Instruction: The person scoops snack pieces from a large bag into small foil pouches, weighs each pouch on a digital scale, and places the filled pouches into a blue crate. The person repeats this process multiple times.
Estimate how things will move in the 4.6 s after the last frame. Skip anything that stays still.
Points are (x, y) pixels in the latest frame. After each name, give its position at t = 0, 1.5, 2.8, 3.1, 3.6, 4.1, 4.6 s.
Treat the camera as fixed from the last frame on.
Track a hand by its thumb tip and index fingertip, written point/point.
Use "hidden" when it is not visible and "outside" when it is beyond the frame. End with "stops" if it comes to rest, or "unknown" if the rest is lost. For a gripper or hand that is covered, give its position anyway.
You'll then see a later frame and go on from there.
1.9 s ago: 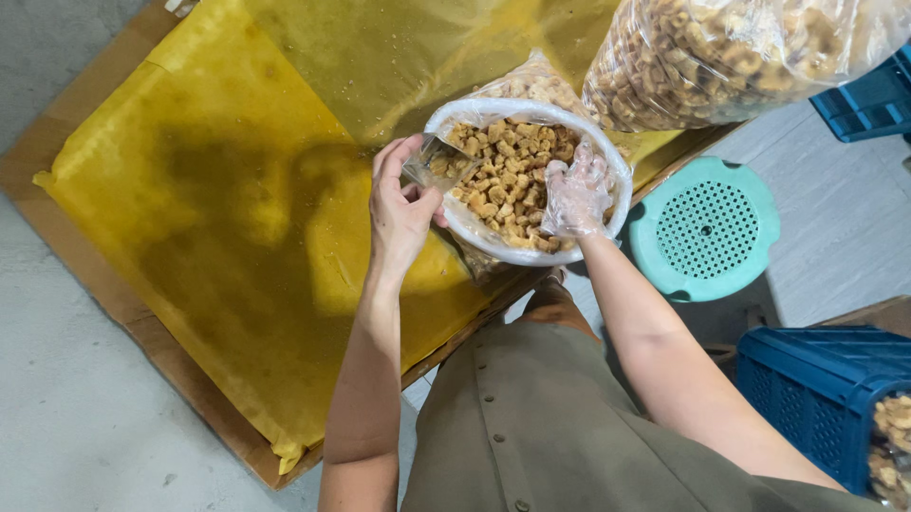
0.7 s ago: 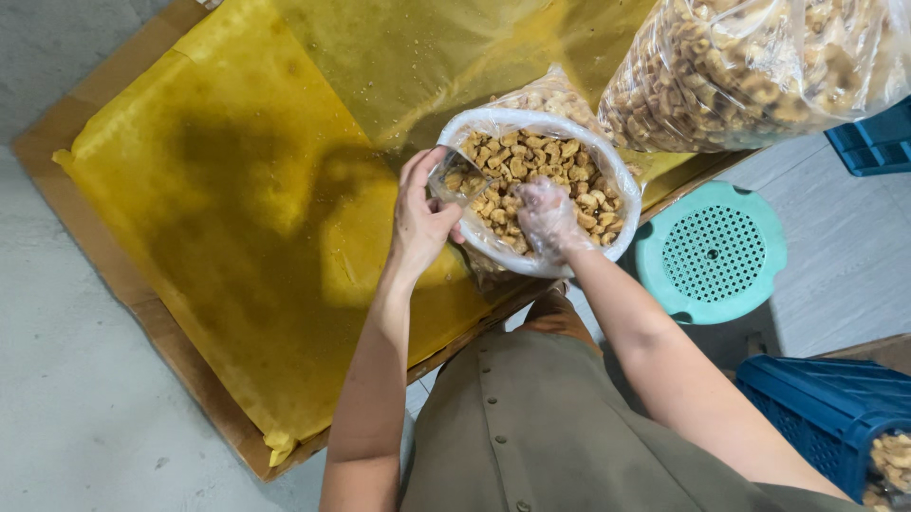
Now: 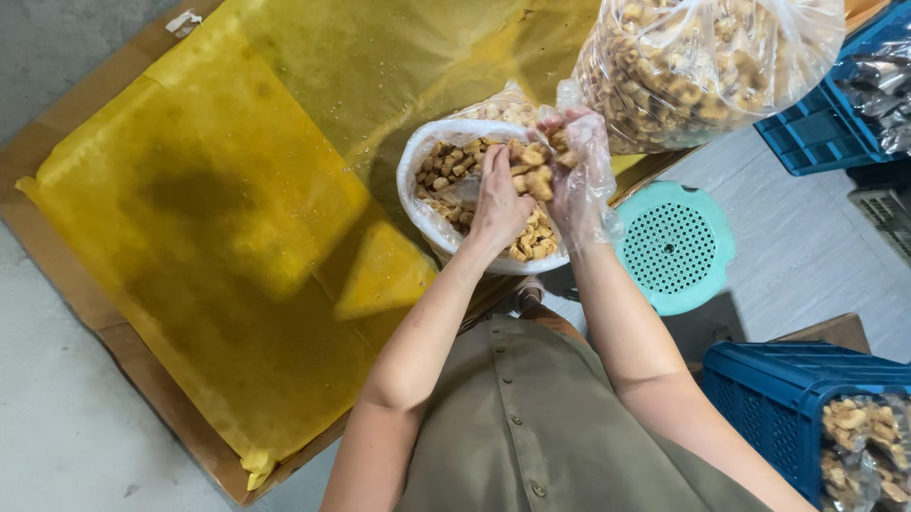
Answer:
clear-front foil pouch: (521, 176) (425, 186) (508, 185) (521, 183) (516, 180) (500, 175) (482, 187)
handful of snack pieces: hidden hidden (560, 153) (540, 165) hidden hidden hidden
left hand: (526, 199)/(505, 145) (414, 204)/(415, 161) (497, 222)/(490, 173) (520, 214)/(500, 160) (515, 196)/(501, 154) (481, 182)/(493, 152) (464, 201)/(476, 158)
right hand: (581, 121)/(577, 109) (456, 222)/(475, 178) (576, 143)/(570, 121) (570, 146)/(582, 127) (555, 144)/(551, 148) (553, 149)/(551, 157) (504, 241)/(505, 209)

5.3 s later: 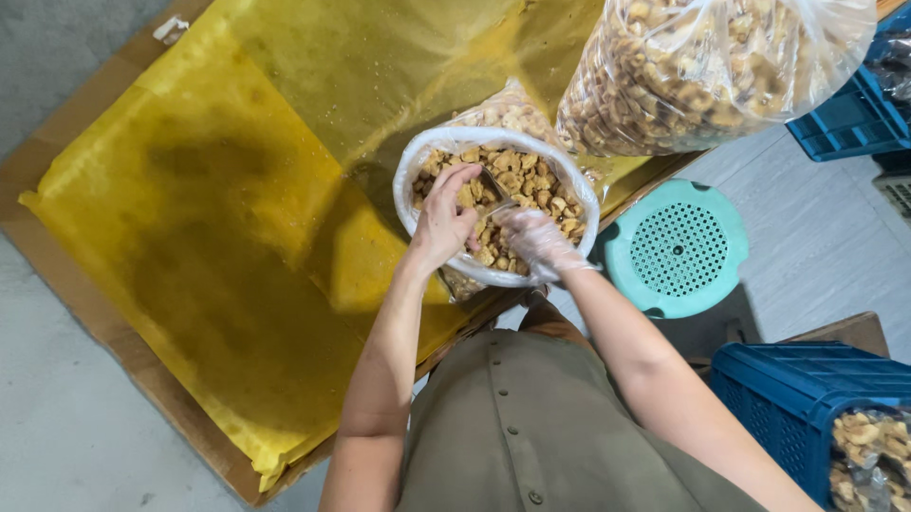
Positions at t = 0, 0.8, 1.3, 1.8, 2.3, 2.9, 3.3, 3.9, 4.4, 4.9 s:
clear-front foil pouch: (483, 195) (506, 191) (494, 196) (454, 196) (457, 191) (616, 308) outside outside outside outside
left hand: (468, 213)/(481, 166) (492, 209)/(506, 167) (478, 204)/(487, 165) (434, 210)/(442, 168) (433, 197)/(450, 161) (598, 309)/(641, 294) outside outside outside outside
right hand: (509, 235)/(495, 219) (543, 184)/(527, 163) (569, 161)/(563, 151) (533, 161)/(527, 154) (540, 189)/(534, 182) (696, 332)/(688, 315) outside outside outside outside

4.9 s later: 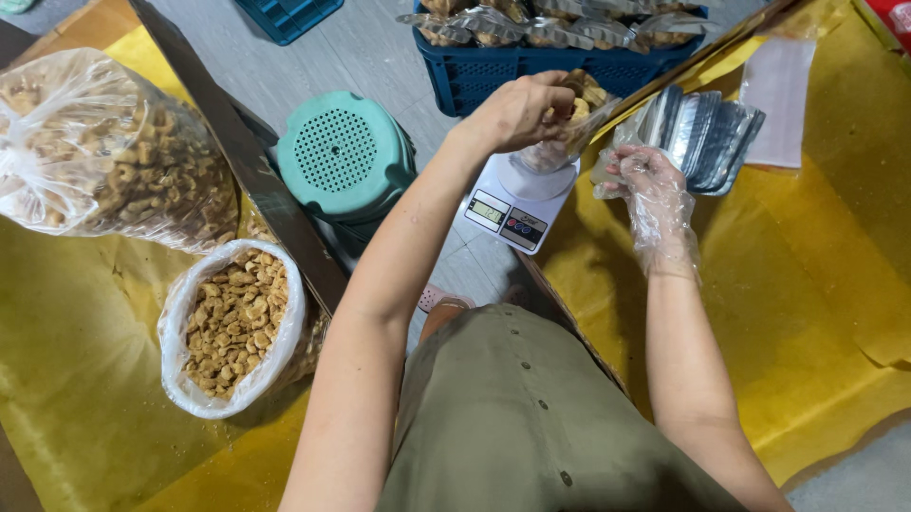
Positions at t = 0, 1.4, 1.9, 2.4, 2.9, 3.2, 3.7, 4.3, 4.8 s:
clear-front foil pouch: (567, 119) (381, 316) (387, 310) (396, 314) (415, 287) (428, 276) outside (527, 70) (513, 40)
left hand: (559, 136)/(550, 118) (344, 253)/(344, 255) (344, 260)/(351, 236) (390, 233)/(375, 231) (345, 233)/(336, 235) (389, 215)/(406, 189) outside outside (451, 18)/outside
right hand: (625, 160)/(619, 151) (348, 253)/(338, 247) (373, 246)/(374, 244) (387, 241)/(377, 237) (428, 215)/(431, 224) (442, 203)/(435, 202) outside (576, 63)/(584, 61) outside

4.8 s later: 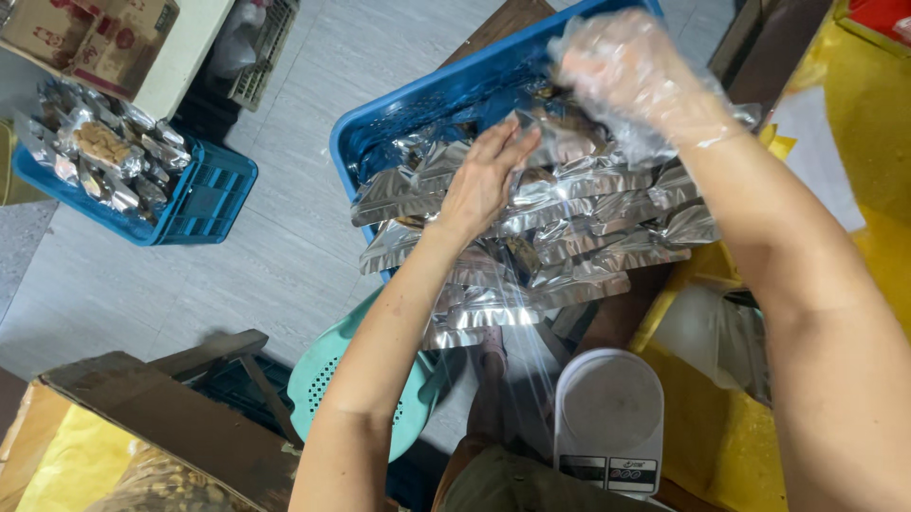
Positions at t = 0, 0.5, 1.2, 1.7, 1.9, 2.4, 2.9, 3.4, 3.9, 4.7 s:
clear-front foil pouch: (567, 135) (575, 124) (628, 105) hidden hidden hidden hidden hidden hidden hidden
silver foil pouch: hidden hidden hidden (693, 224) (699, 233) (555, 420) outside outside outside outside
left hand: (511, 164)/(536, 125) (503, 171)/(521, 124) (717, 319)/(686, 258) (693, 235)/(680, 220) (694, 242)/(685, 234) (526, 423)/(518, 424) outside outside outside outside
right hand: (574, 68)/(582, 67) (557, 128)/(553, 117) outside/(883, 200) outside/(871, 217) (898, 234)/(850, 214) (588, 419)/(548, 392) outside outside outside outside

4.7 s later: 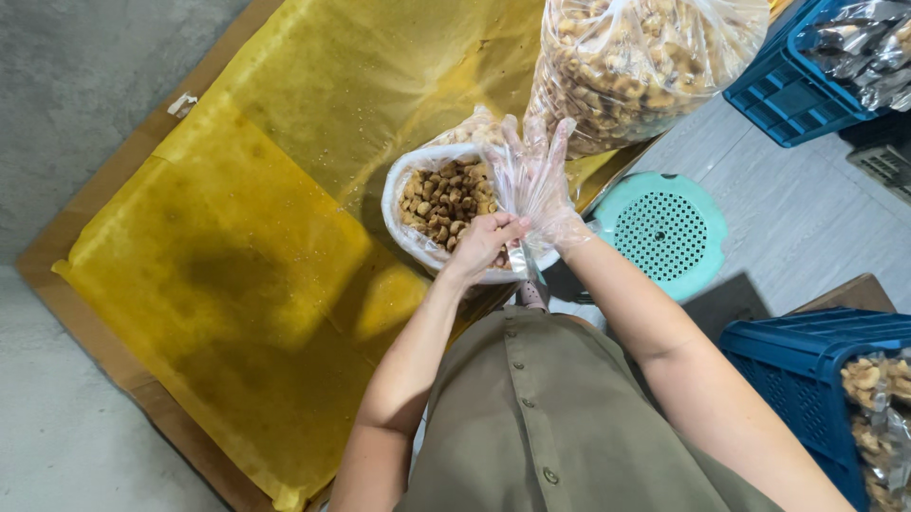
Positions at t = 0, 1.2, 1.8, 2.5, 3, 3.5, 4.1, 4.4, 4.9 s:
silver foil pouch: (522, 260) (484, 202) (471, 162) (485, 184) (454, 170) (476, 176) (480, 178) (484, 182) (481, 193)
left hand: (525, 223)/(525, 238) (488, 209)/(486, 207) (484, 200)/(484, 189) (489, 212)/(498, 204) (473, 203)/(489, 186) (468, 209)/(470, 190) (466, 198)/(462, 180) (464, 225)/(455, 182) (417, 217)/(415, 195)
right hand: (495, 188)/(484, 142) (496, 199)/(488, 192) (496, 198)/(492, 194) (502, 214)/(504, 217) (490, 197)/(489, 206) (477, 205)/(477, 213) (482, 170)/(484, 170) (486, 184)/(487, 186) (522, 198)/(520, 179)

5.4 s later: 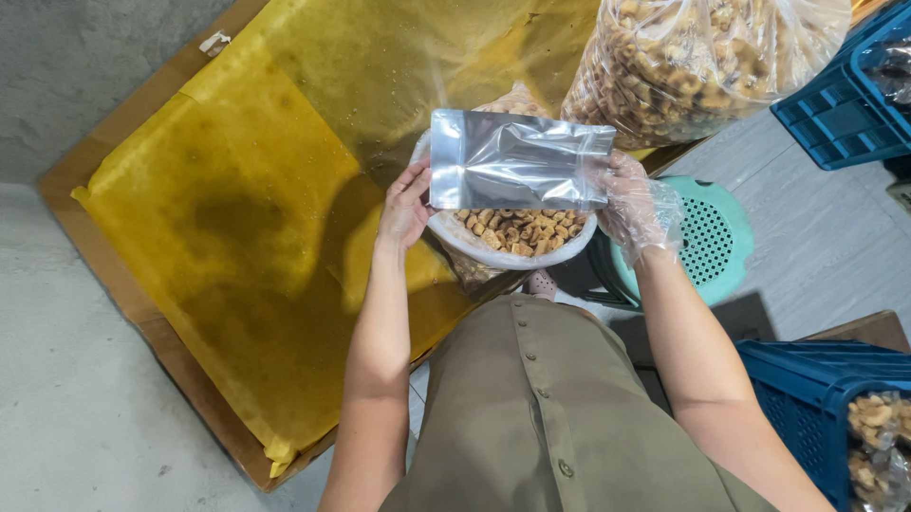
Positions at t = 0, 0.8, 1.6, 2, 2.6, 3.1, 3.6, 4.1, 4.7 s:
silver foil pouch: (520, 161) (522, 160) (533, 157) (530, 159) (521, 169) (540, 166) (495, 129) (439, 166) (438, 151)
left hand: (424, 174)/(430, 162) (455, 172)/(459, 165) (462, 169)/(465, 161) (463, 169)/(465, 170) (445, 170)/(451, 167) (459, 158)/(448, 151) (467, 137)/(492, 113) (407, 185)/(422, 139) (406, 173)/(419, 133)
right hand: (592, 171)/(584, 157) (566, 168)/(562, 150) (581, 164)/(575, 146) (575, 167)/(571, 143) (582, 165)/(579, 154) (578, 176)/(565, 171) (530, 120)/(529, 108) (476, 158)/(488, 118) (474, 175)/(464, 144)

